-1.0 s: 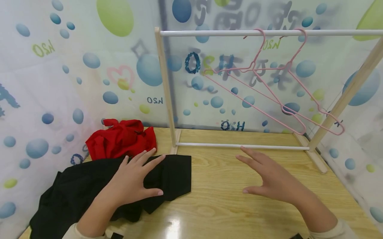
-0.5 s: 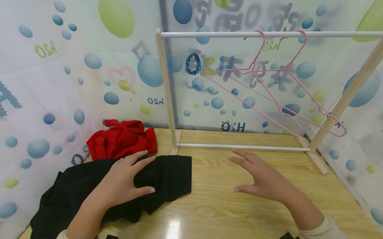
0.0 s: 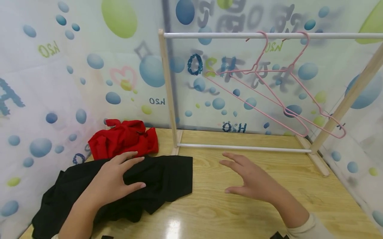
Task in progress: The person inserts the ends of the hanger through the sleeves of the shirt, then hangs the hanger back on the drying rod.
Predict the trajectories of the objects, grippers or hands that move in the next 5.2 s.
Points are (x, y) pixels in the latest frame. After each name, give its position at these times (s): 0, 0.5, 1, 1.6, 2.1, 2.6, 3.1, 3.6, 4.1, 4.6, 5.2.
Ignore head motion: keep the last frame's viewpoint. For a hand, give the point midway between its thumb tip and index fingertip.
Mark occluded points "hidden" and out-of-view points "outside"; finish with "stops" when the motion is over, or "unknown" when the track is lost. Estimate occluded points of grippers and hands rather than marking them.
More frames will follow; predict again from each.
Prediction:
black shirt: (126, 200) (126, 200) (126, 200) (126, 200) (126, 200) (126, 200) (126, 200) (115, 190) (120, 188) (125, 185) (132, 181)
left hand: (141, 172) (127, 171) (115, 172) (100, 173) (86, 177) (73, 188) (79, 195) (86, 202) (90, 201) (96, 190) (103, 181)
right hand: (219, 177) (208, 179) (195, 180) (180, 180) (166, 175) (152, 181) (145, 187) (152, 193) (157, 182) (162, 174) (168, 170)

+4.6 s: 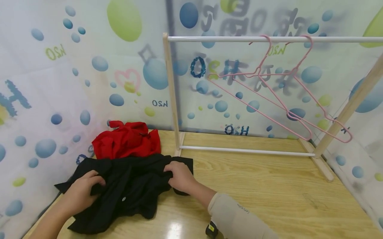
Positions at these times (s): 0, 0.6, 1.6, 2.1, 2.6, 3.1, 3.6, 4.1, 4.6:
black shirt: (129, 187) (136, 182) (154, 178) (166, 176) (180, 171) (196, 167) (209, 161) (210, 162) (209, 166)
left hand: (99, 191) (106, 183) (127, 174) (139, 171) (154, 166) (171, 163) (185, 157) (188, 154) (184, 159)
right hand: (164, 176) (170, 172) (187, 169) (202, 167) (217, 160) (235, 156) (254, 157) (254, 166) (246, 181)

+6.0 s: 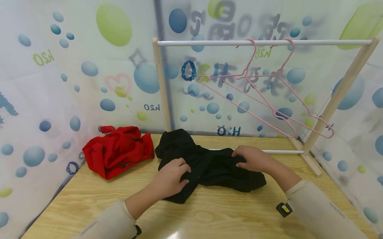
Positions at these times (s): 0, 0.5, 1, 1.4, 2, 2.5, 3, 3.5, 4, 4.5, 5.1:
black shirt: (205, 167) (205, 167) (205, 167) (206, 167) (208, 165) (208, 160) (211, 153) (211, 154) (210, 159) (209, 163) (208, 166)
left hand: (186, 177) (194, 185) (189, 177) (181, 168) (170, 144) (170, 133) (175, 120) (166, 117) (162, 125) (168, 134) (171, 136)
right hand: (231, 162) (222, 158) (222, 155) (229, 150) (238, 150) (250, 134) (267, 120) (263, 126) (257, 139) (254, 146) (249, 163)

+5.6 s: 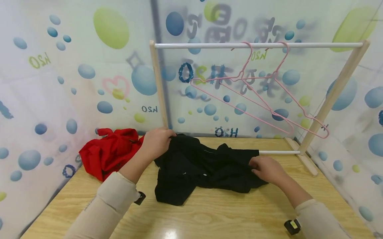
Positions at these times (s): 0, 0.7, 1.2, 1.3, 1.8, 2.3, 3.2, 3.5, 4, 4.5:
pink wire hanger: (272, 96) (272, 96) (272, 96) (272, 96) (272, 96) (273, 95) (279, 92) (287, 92) (295, 100) (296, 114)
right hand: (248, 169) (255, 167) (280, 150) (285, 145) (302, 119) (296, 107) (302, 103) (309, 105) (320, 114) (319, 129)

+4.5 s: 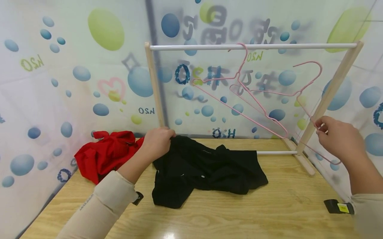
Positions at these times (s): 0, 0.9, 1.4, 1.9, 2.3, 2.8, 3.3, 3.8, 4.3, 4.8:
pink wire hanger: (292, 115) (286, 139) (287, 147) (288, 151) (291, 155) (291, 163) (263, 166) (234, 156) (220, 155) (210, 152)
left hand: (170, 138) (169, 139) (169, 139) (170, 139) (169, 139) (169, 138) (171, 140) (171, 141) (177, 143) (179, 145)
right hand: (315, 130) (310, 153) (313, 161) (316, 165) (321, 170) (321, 178) (294, 176) (262, 167) (245, 168) (238, 163)

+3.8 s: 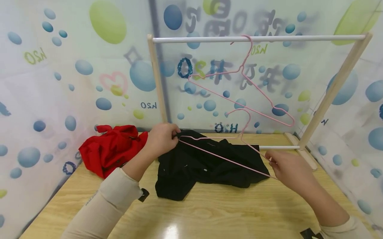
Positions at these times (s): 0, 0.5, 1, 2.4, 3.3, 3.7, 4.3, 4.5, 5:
pink wire hanger: (236, 150) (223, 150) (213, 146) (203, 145) (200, 143) (200, 142) (197, 139) (195, 137) (190, 135)
left hand: (174, 135) (180, 138) (182, 139) (191, 136) (188, 132) (188, 132) (186, 129) (184, 128) (181, 128)
right hand: (265, 162) (248, 162) (240, 157) (230, 155) (239, 149) (243, 156) (246, 152) (249, 147) (259, 142)

